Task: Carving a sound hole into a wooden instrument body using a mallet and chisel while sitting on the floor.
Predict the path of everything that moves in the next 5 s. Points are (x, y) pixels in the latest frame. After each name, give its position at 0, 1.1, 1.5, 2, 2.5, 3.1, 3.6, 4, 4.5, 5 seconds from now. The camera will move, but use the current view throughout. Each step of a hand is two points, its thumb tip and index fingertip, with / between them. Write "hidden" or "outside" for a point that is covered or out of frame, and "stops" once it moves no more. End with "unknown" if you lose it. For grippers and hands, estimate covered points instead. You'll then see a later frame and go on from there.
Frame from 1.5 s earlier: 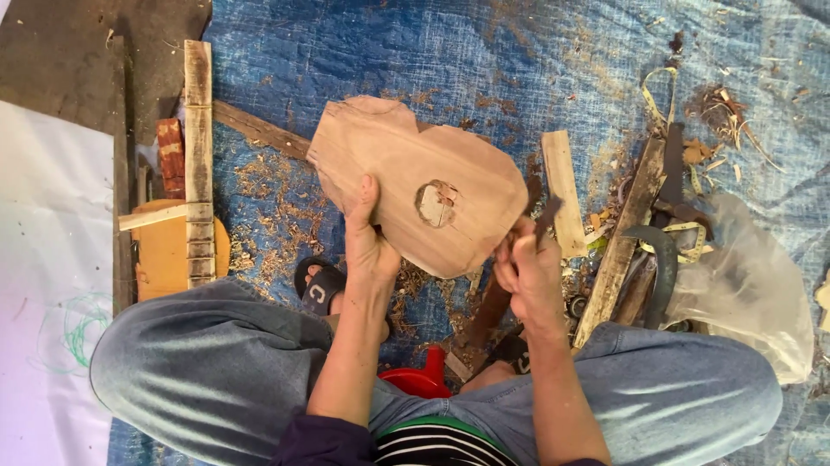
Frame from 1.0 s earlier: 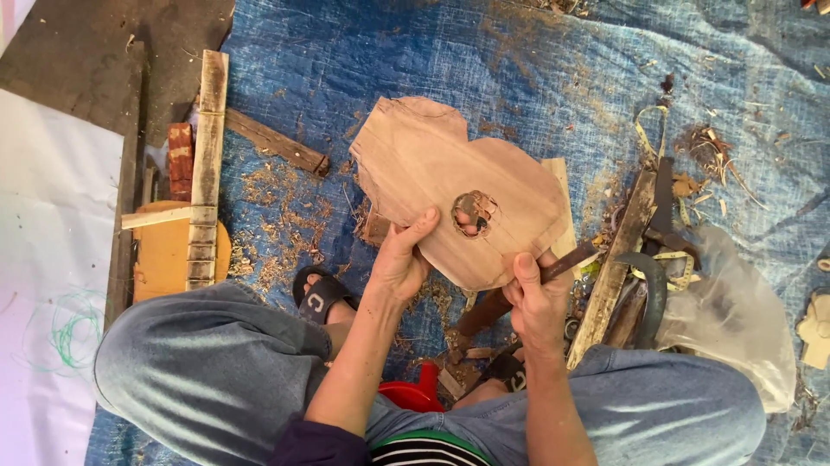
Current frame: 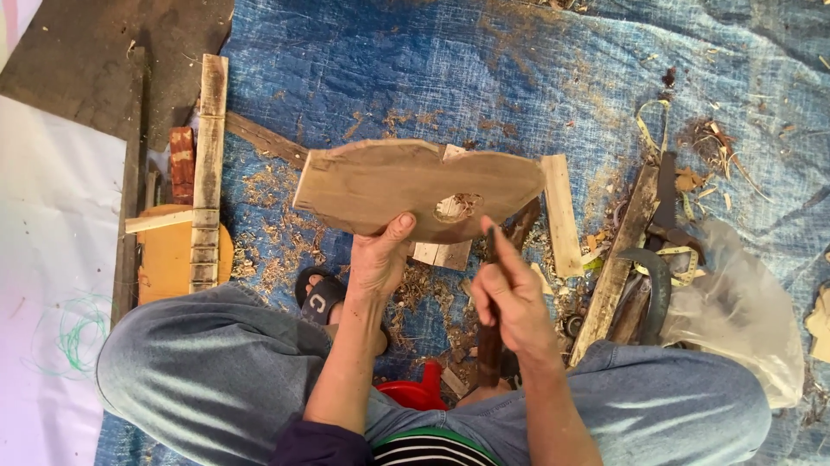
guitar-shaped wooden board with sound hole: (421, 190) (425, 213) (464, 228) (409, 186) (415, 193) (453, 220) (440, 183) (477, 253) (502, 253) (493, 198)
chisel with dark wooden handle: (492, 308) (470, 340) (471, 350) (463, 324) (480, 333) (512, 276) (598, 247) (610, 280) (615, 273) (602, 270)
left hand: (411, 221)/(395, 198) (414, 242)/(407, 216) (450, 236)/(454, 218) (399, 199)/(371, 177) (383, 192)/(366, 183) (415, 196)/(399, 186) (416, 202)/(404, 186) (414, 237)/(433, 201) (401, 271)/(451, 223) (441, 250)/(432, 188)
right hand: (492, 262)/(489, 217) (459, 271)/(446, 227) (466, 256)/(449, 225) (437, 274)/(438, 231) (465, 285)/(459, 237) (488, 269)/(482, 260) (577, 228)/(573, 192) (567, 279)/(564, 246) (594, 254)/(592, 242) (651, 213)/(618, 197)

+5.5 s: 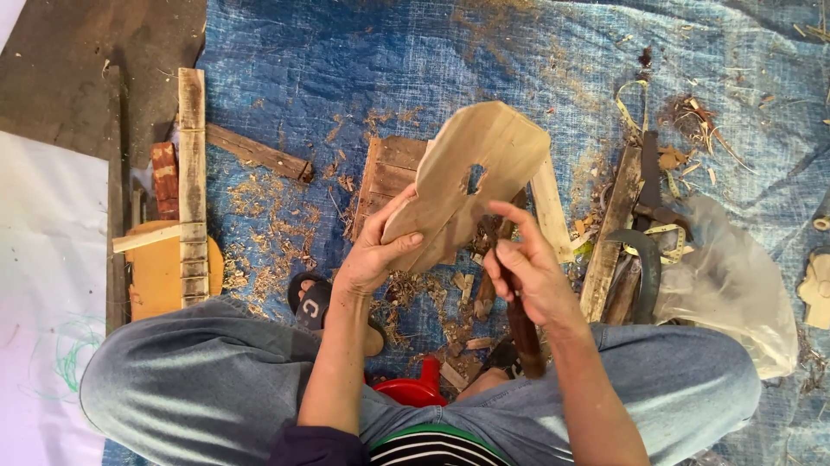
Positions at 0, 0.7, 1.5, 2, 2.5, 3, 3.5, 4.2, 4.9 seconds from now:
guitar-shaped wooden board with sound hole: (467, 185) (465, 207) (477, 179) (481, 168) (468, 157) (435, 173) (440, 190) (435, 189) (427, 185)
chisel with dark wooden handle: (512, 298) (505, 314) (484, 288) (536, 257) (515, 269) (484, 279) (513, 262) (506, 263) (506, 267)
left hand: (423, 239)/(414, 185) (420, 253)/(429, 214) (455, 234)/(460, 192) (443, 223)/(473, 220) (395, 200)/(363, 169) (398, 202)/(393, 189) (399, 208)/(396, 202) (430, 211)/(417, 215) (398, 199)/(413, 211)
right hand: (503, 238)/(491, 208) (486, 240)/(473, 205) (493, 208)/(492, 175) (609, 196)/(546, 185) (535, 220)/(535, 203) (485, 240)/(484, 219) (504, 230)/(507, 233) (488, 234)/(493, 233) (494, 233)/(493, 239)

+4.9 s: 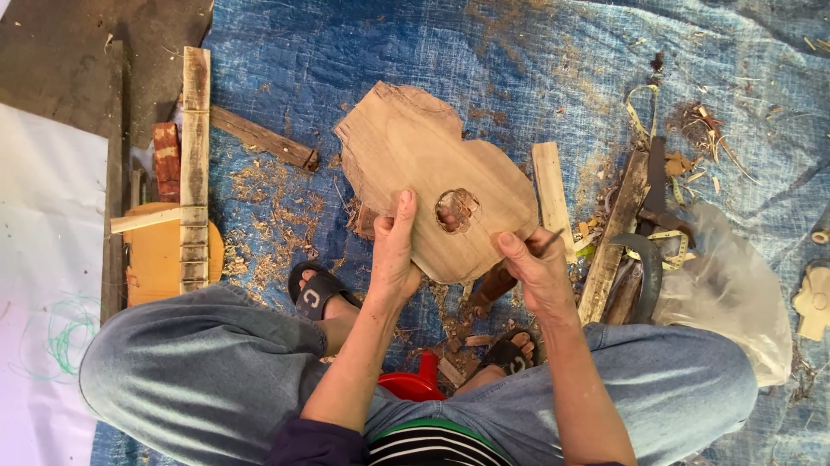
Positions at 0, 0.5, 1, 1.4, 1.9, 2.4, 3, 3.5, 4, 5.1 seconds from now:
guitar-shaped wooden board with sound hole: (436, 183) (434, 185) (434, 185) (433, 182) (434, 185) (432, 178) (418, 180) (434, 170) (427, 177) (384, 163)
chisel with dark wooden handle: (512, 269) (510, 271) (511, 270) (509, 269) (510, 269) (504, 267) (498, 269) (494, 268) (495, 268) (511, 332)
left hand: (406, 196)/(421, 208) (404, 187)/(419, 190) (411, 188)/(399, 201) (418, 187)/(409, 203) (420, 201)/(414, 210) (404, 192)/(402, 204) (386, 199)/(394, 202) (398, 199)/(408, 204) (408, 192)/(402, 206) (369, 185)/(375, 188)
right hand: (501, 234)/(500, 240) (498, 238)/(496, 242) (502, 239)/(501, 246) (503, 237)/(499, 239) (504, 239)/(499, 234) (498, 237)/(497, 238) (484, 241)/(484, 246) (491, 237)/(489, 233) (487, 244)/(486, 241) (494, 330)/(501, 290)

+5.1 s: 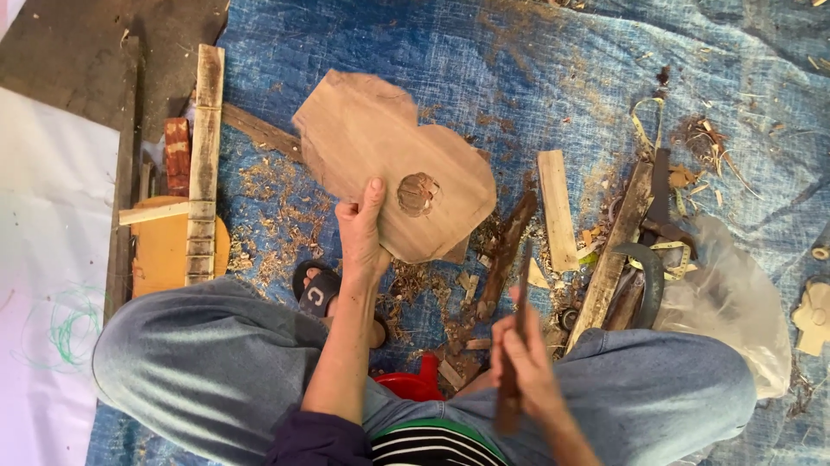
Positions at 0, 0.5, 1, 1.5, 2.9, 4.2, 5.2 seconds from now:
guitar-shaped wooden board with sound hole: (393, 166) (430, 182) (426, 178) (426, 179) (409, 181) (387, 180) (386, 176)
chisel with dark wooden handle: (515, 337) (515, 306) (502, 308) (496, 307) (479, 305) (450, 298) (447, 298)
left hand: (377, 188)/(383, 191) (408, 200)/(413, 206) (400, 198)/(407, 203) (400, 198)/(406, 207) (385, 183)/(390, 196) (362, 199)/(370, 208) (360, 201)/(368, 211)
right hand: (498, 335)/(506, 295) (504, 319)/(496, 289) (486, 315)/(479, 283) (482, 313)/(477, 283) (465, 299)/(455, 277) (440, 291)/(435, 273) (440, 293)/(434, 275)

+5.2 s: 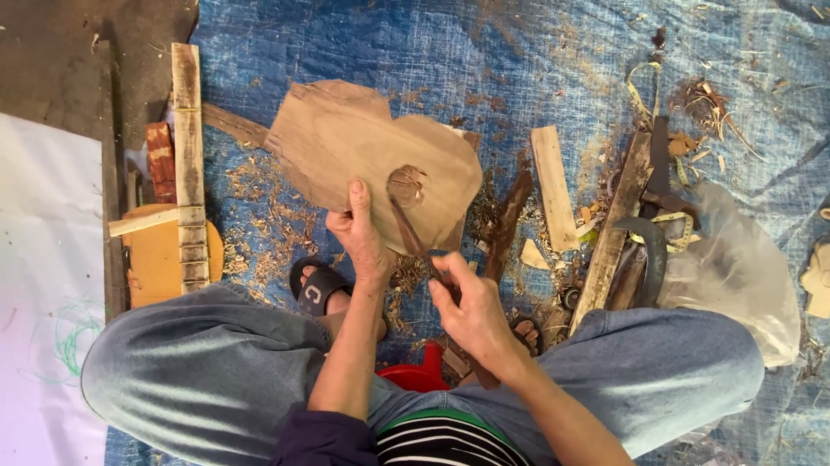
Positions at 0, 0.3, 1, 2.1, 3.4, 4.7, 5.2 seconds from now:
chisel with dark wooden handle: (442, 287) (440, 283) (495, 310) (462, 305) (441, 306) (438, 307) (459, 325)
left hand: (351, 193)/(360, 202) (352, 192)/(362, 199) (342, 189)/(349, 181) (357, 192)/(352, 194) (367, 193)/(380, 202) (369, 194)/(384, 206) (354, 188)/(359, 209)
right hand: (435, 282)/(428, 265) (435, 282)/(431, 262) (491, 335)/(481, 262) (452, 326)/(451, 268) (431, 318)/(431, 266) (427, 314)/(428, 263) (439, 332)/(438, 274)

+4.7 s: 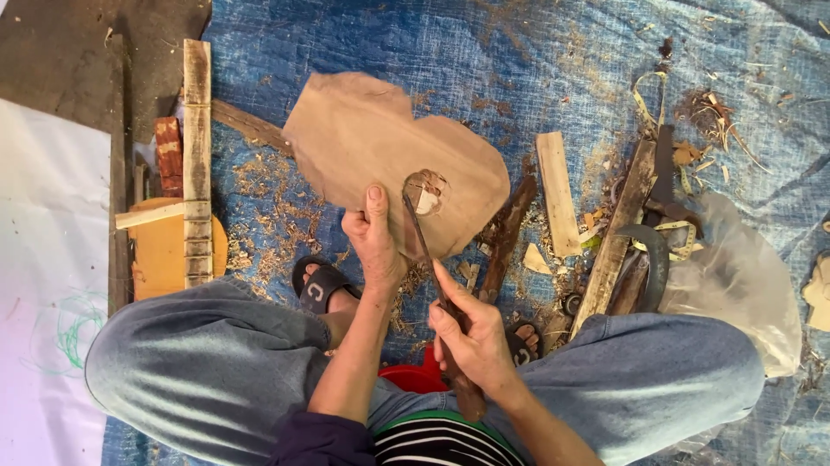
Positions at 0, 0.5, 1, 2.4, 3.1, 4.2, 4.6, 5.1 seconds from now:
guitar-shaped wooden board with sound hole: (394, 163) (383, 159) (396, 161) (429, 237) (453, 215) (461, 222) (461, 216) (478, 210)
chisel with dark wooden handle: (444, 306) (464, 324) (452, 308) (559, 244) (551, 293) (544, 295) (541, 288) (529, 283)
left hand: (377, 192)/(391, 205) (361, 187)/(366, 208) (369, 189)/(381, 191) (383, 212)/(409, 195) (413, 238)/(413, 222) (431, 239)/(421, 238) (427, 237)/(421, 236) (452, 237)/(444, 231)
right hand: (432, 313)/(434, 262) (444, 330)/(444, 273) (440, 321)/(439, 271) (527, 249)/(542, 207) (535, 299)/(531, 269) (526, 293)/(515, 282) (524, 288)/(515, 277) (514, 278)/(508, 264)

